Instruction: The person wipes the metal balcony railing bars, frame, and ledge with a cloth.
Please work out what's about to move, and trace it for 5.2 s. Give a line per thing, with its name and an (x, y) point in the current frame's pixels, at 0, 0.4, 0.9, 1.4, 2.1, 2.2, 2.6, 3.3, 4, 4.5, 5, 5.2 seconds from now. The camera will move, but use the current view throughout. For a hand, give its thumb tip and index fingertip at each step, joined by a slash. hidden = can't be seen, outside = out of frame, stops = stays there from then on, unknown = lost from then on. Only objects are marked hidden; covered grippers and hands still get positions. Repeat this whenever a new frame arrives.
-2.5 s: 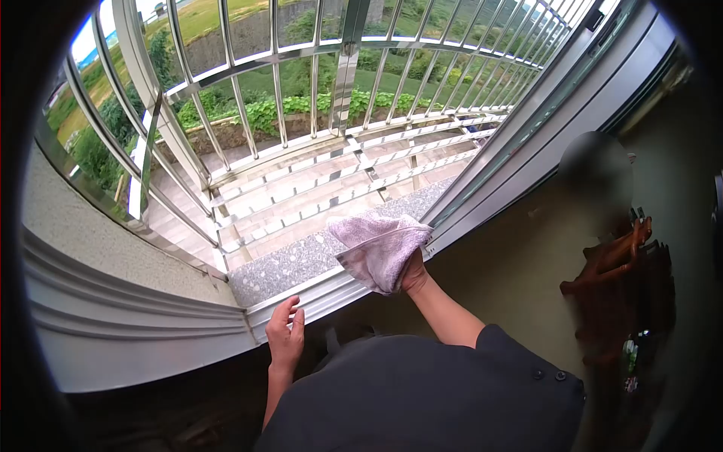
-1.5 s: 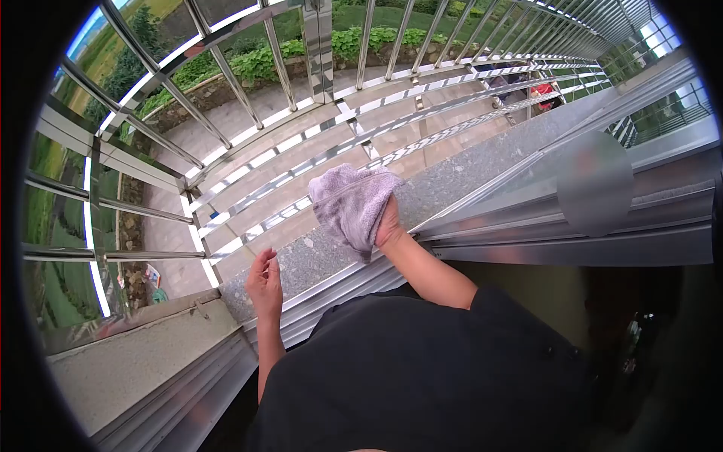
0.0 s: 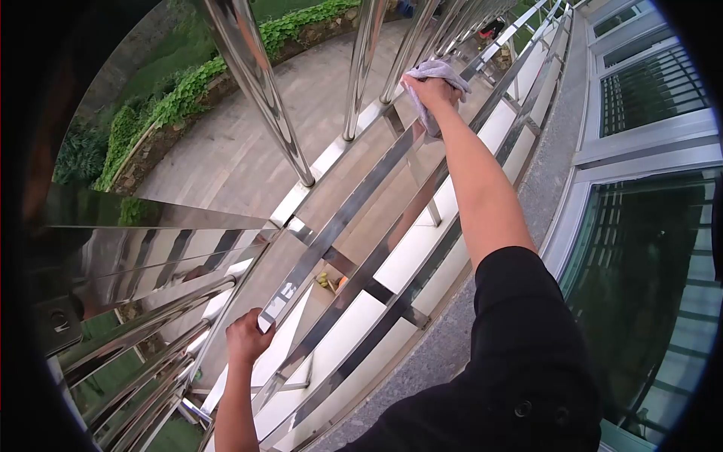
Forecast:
light purple cloth: (438, 77) (438, 85) (442, 76) (430, 93) (424, 71) (425, 71) (423, 85) (440, 92) (449, 81) (445, 96) stops
right hand: (403, 77)/(430, 70) (409, 93)/(423, 81) (422, 92)/(428, 81) (412, 111)/(415, 99) (400, 88)/(404, 87) (398, 87)/(402, 86) (405, 101)/(409, 102) (432, 78)/(426, 72) (453, 66)/(456, 64) (427, 56)/(432, 57) (434, 19)/(428, 21) (430, 18)/(421, 21)

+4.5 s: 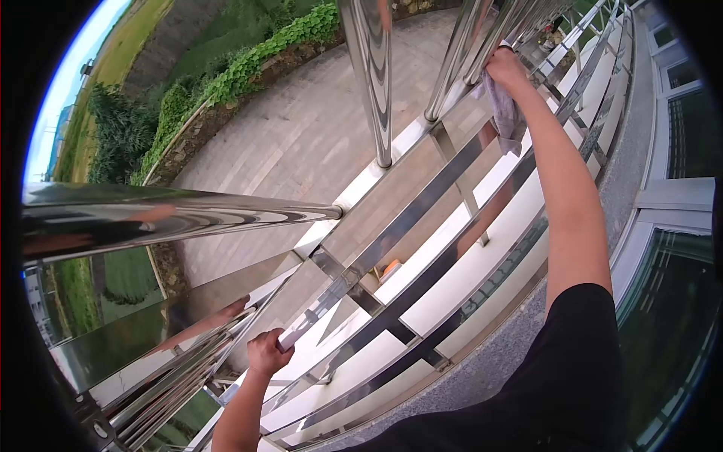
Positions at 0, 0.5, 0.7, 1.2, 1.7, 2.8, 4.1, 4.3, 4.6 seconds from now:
light purple cloth: (504, 110) (509, 103) (508, 110) (510, 59) (525, 64) (510, 71) (465, 105) (463, 104) (462, 113)
right hand: (483, 59)/(489, 61) (490, 14)/(482, 16) (485, 13)/(474, 16) (487, 73)/(484, 69) (518, 72)/(521, 67) (508, 87)/(506, 83) (463, 129)/(458, 116) (466, 132)/(462, 120) (460, 142)/(459, 132)

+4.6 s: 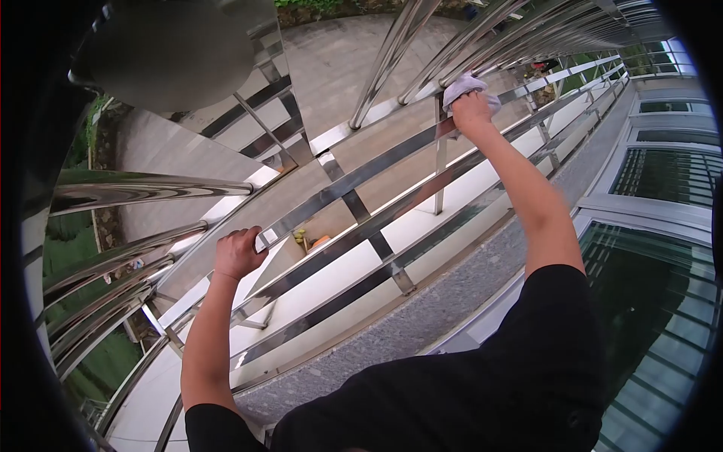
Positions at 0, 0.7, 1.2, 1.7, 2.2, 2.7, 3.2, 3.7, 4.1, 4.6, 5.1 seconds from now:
light purple cloth: (465, 90) (476, 116) (465, 99) (463, 102) (458, 113) (443, 109) (438, 118) (449, 94) (451, 93) (472, 124) (473, 134)
right hand: (458, 109)/(458, 103) (510, 94)/(494, 87) (441, 59)/(441, 63) (433, 52)/(432, 55) (464, 60)/(460, 69) (440, 100)/(448, 95) (418, 76)/(422, 69) (416, 73)/(418, 74) (421, 93)/(423, 88) (507, 116)/(501, 101) (516, 117)/(493, 98)

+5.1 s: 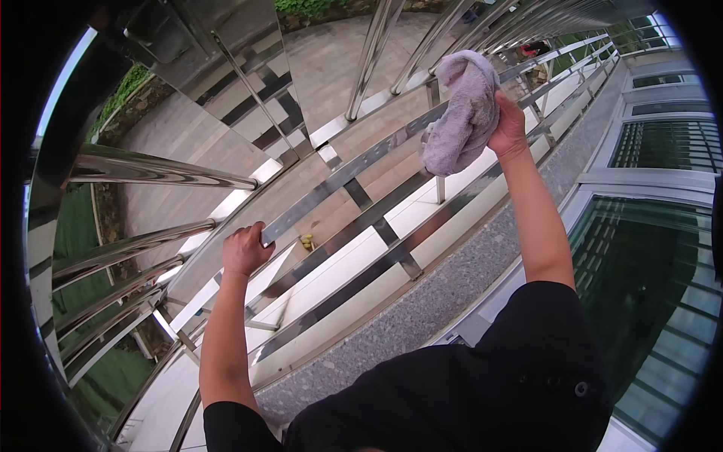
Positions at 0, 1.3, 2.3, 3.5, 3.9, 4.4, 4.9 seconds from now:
light purple cloth: (463, 113) (410, 128) (475, 128) (429, 217) (391, 250) (489, 147) (536, 98)
right hand: (502, 92)/(479, 78) (404, 90)/(407, 84) (527, 93)/(525, 89) (393, 253)/(404, 228) (349, 301)/(348, 277) (522, 128)/(504, 111) (512, 100)/(519, 97)

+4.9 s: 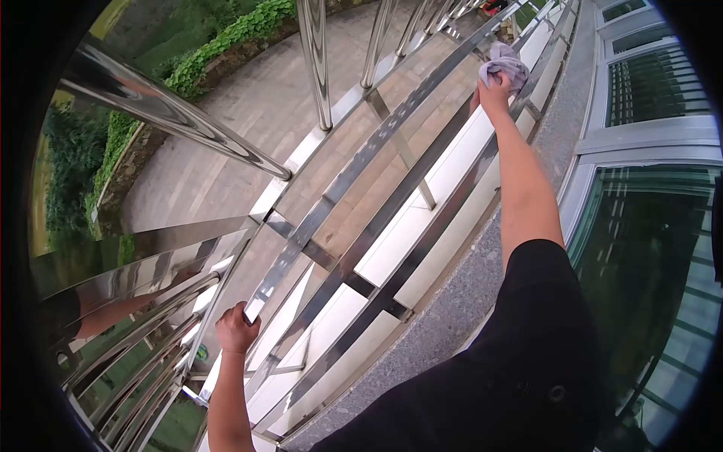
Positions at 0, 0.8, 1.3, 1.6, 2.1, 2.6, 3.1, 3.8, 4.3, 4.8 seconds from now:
light purple cloth: (504, 68) (365, 241) (433, 152) (555, 105) (467, 168) (397, 270) (387, 278) (305, 375) (303, 375) (321, 377)
right hand: (477, 79)/(484, 72) (334, 297)/(331, 276) (465, 109)/(458, 105) (509, 108)/(513, 97) (449, 189)/(456, 167) (369, 311)/(375, 282) (365, 323)/(370, 309) (298, 411)/(286, 395) (294, 412)/(289, 403) (321, 375)/(310, 363)

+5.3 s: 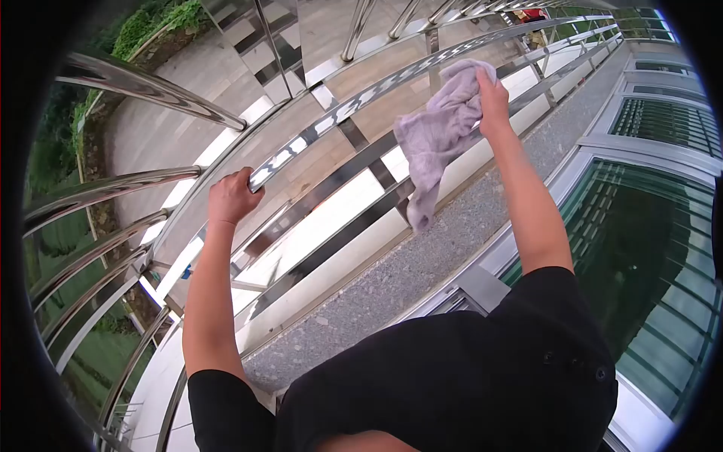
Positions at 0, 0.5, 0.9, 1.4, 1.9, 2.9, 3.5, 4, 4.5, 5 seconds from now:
light purple cloth: (443, 130) (406, 110) (385, 103) (411, 107) (390, 102) (416, 93) (386, 55) (402, 51) (386, 32) (390, 41)
right hand: (473, 68)/(470, 71) (332, 111)/(348, 105) (362, 59)/(362, 54) (340, 61)/(360, 57) (376, 46)/(384, 43) (434, 35)/(445, 39) (353, 5)/(380, 3) (351, 26)/(373, 8) (373, 56)/(373, 32) (360, 48)/(362, 42)

